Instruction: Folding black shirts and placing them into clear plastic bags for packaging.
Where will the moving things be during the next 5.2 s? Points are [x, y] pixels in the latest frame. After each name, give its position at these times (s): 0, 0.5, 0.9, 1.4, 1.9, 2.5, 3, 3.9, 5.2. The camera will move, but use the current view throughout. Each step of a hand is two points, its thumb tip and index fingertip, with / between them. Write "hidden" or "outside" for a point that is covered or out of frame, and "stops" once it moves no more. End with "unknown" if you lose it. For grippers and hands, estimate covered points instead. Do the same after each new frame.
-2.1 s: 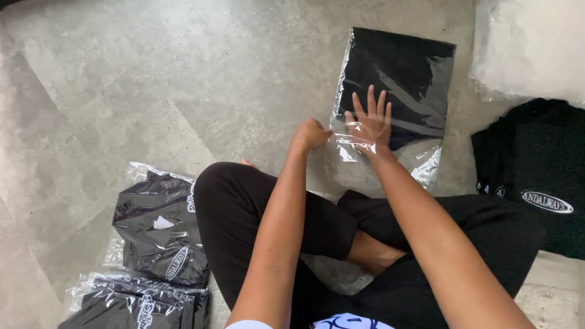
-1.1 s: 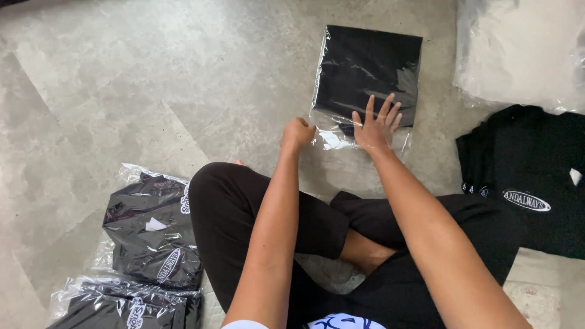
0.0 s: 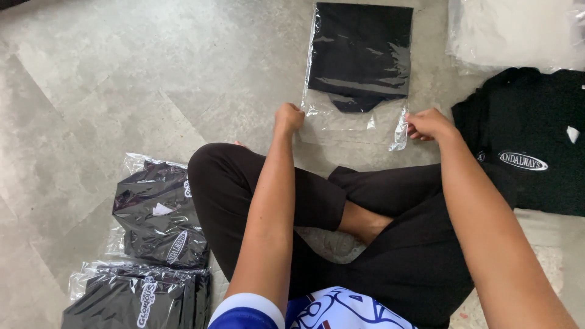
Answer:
left hand: [302, 114]/[301, 114] [301, 121]/[303, 122] [301, 113]/[298, 108] [308, 124]/[308, 104] [311, 108]/[311, 105] [307, 105]/[307, 105] [306, 108]/[307, 109] [312, 109]/[309, 105] [302, 98]/[305, 97]
right hand: [406, 116]/[407, 125] [409, 123]/[410, 126] [421, 120]/[419, 112] [422, 130]/[411, 115] [416, 132]/[407, 119] [407, 128]/[407, 113] [404, 116]/[404, 112] [402, 124]/[403, 122] [413, 105]/[414, 107]

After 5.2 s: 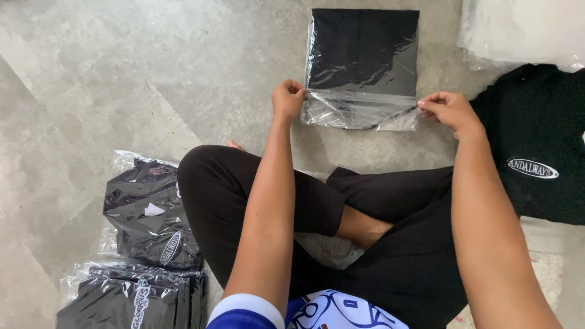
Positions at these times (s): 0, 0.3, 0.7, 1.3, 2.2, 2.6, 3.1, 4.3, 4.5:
left hand: [300, 92]/[304, 92] [303, 92]/[302, 92] [305, 91]/[303, 91] [303, 89]/[301, 90] [297, 124]/[299, 120] [291, 126]/[291, 122] [327, 114]/[326, 102] [343, 122]/[338, 106] [344, 122]/[339, 106]
right hand: [419, 102]/[420, 105] [418, 101]/[420, 101] [436, 85]/[439, 82] [370, 133]/[371, 111] [371, 138]/[371, 113] [370, 137]/[370, 114] [370, 137]/[370, 113] [412, 130]/[412, 133] [414, 131]/[413, 134]

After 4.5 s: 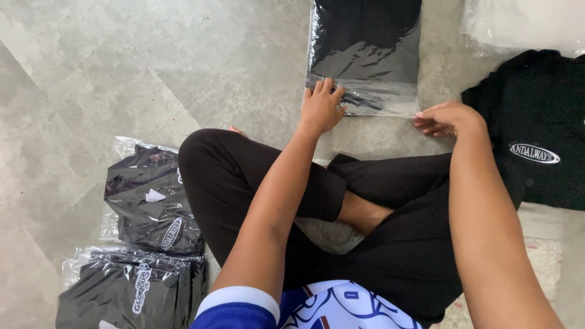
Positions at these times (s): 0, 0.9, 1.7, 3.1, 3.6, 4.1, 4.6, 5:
black shirt in clear plastic bag: [364, 55] [365, 56] [364, 55] [364, 57] [363, 58] [363, 54] [372, 52] [376, 68]
left hand: [345, 108]/[340, 91] [343, 112]/[341, 96] [318, 95]/[311, 88] [305, 95]/[311, 85] [302, 96]/[310, 85] [302, 81]/[304, 77] [307, 60]/[306, 66] [304, 49]/[296, 71]
right hand: [415, 116]/[415, 120] [414, 90]/[416, 91] [388, 103]/[390, 96] [415, 100]/[414, 89] [418, 102]/[414, 88] [428, 86]/[425, 83] [448, 65]/[450, 69] [454, 54]/[447, 67]

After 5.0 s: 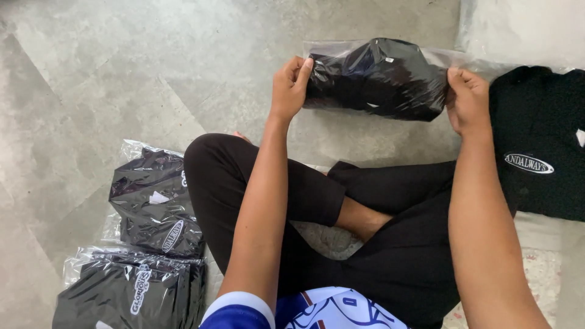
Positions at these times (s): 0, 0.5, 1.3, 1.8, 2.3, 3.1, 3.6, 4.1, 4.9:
black shirt in clear plastic bag: [377, 80] [375, 100] [365, 105] [363, 112] [364, 104] stops
left hand: [309, 61]/[301, 81] [312, 61]/[304, 82] [346, 77]/[332, 57] [307, 64]/[309, 63] [301, 71]/[309, 62] [311, 72]/[311, 72] [312, 56]/[311, 57] [310, 45]/[312, 50] [352, 66]/[335, 39]
right hand: [450, 70]/[444, 82] [445, 68]/[438, 79] [385, 78]/[400, 58] [424, 69]/[434, 68] [365, 82]/[371, 66] [341, 101]/[345, 79] [340, 99]/[344, 76] [339, 96]/[343, 74] [377, 68]/[392, 45]

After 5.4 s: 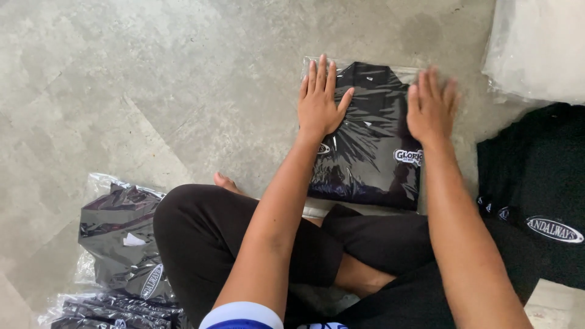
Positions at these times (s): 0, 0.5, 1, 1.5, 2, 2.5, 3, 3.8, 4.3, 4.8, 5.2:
left hand: [352, 91]/[333, 62] [351, 90]/[332, 60] [316, 73]/[302, 56] [344, 87]/[323, 58] [346, 88]/[324, 61] [345, 88]/[324, 62] [345, 89]/[325, 63] [346, 90]/[325, 64] [345, 91]/[324, 63] [299, 67]/[292, 45] [296, 86]/[292, 78]
right hand: [413, 87]/[424, 70] [372, 101]/[387, 72] [372, 103]/[385, 75] [385, 96]/[404, 69] [385, 97]/[402, 73] [403, 90]/[407, 71] [378, 102]/[396, 74] [378, 102]/[397, 76] [430, 91]/[443, 77] [425, 85]/[441, 72] [426, 87]/[433, 85]

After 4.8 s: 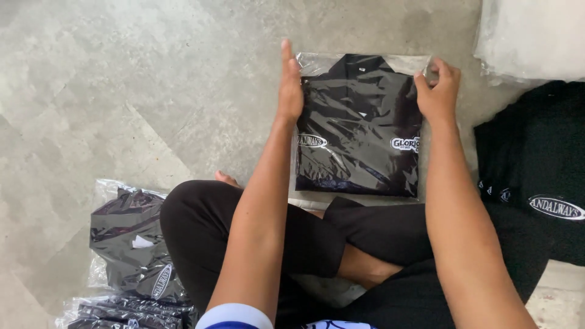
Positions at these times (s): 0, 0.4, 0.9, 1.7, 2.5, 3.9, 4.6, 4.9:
left hand: [292, 62]/[284, 41] [292, 82]/[287, 75] [306, 101]/[298, 84] [297, 86]/[297, 86] [307, 86]/[295, 82] [346, 96]/[334, 67] stops
right hand: [419, 73]/[434, 59] [420, 75]/[427, 73] [415, 89]/[426, 81] [416, 85]/[427, 80] [414, 87]/[428, 81] [367, 96]/[387, 64] [419, 80]/[428, 68] [388, 79]/[412, 52]

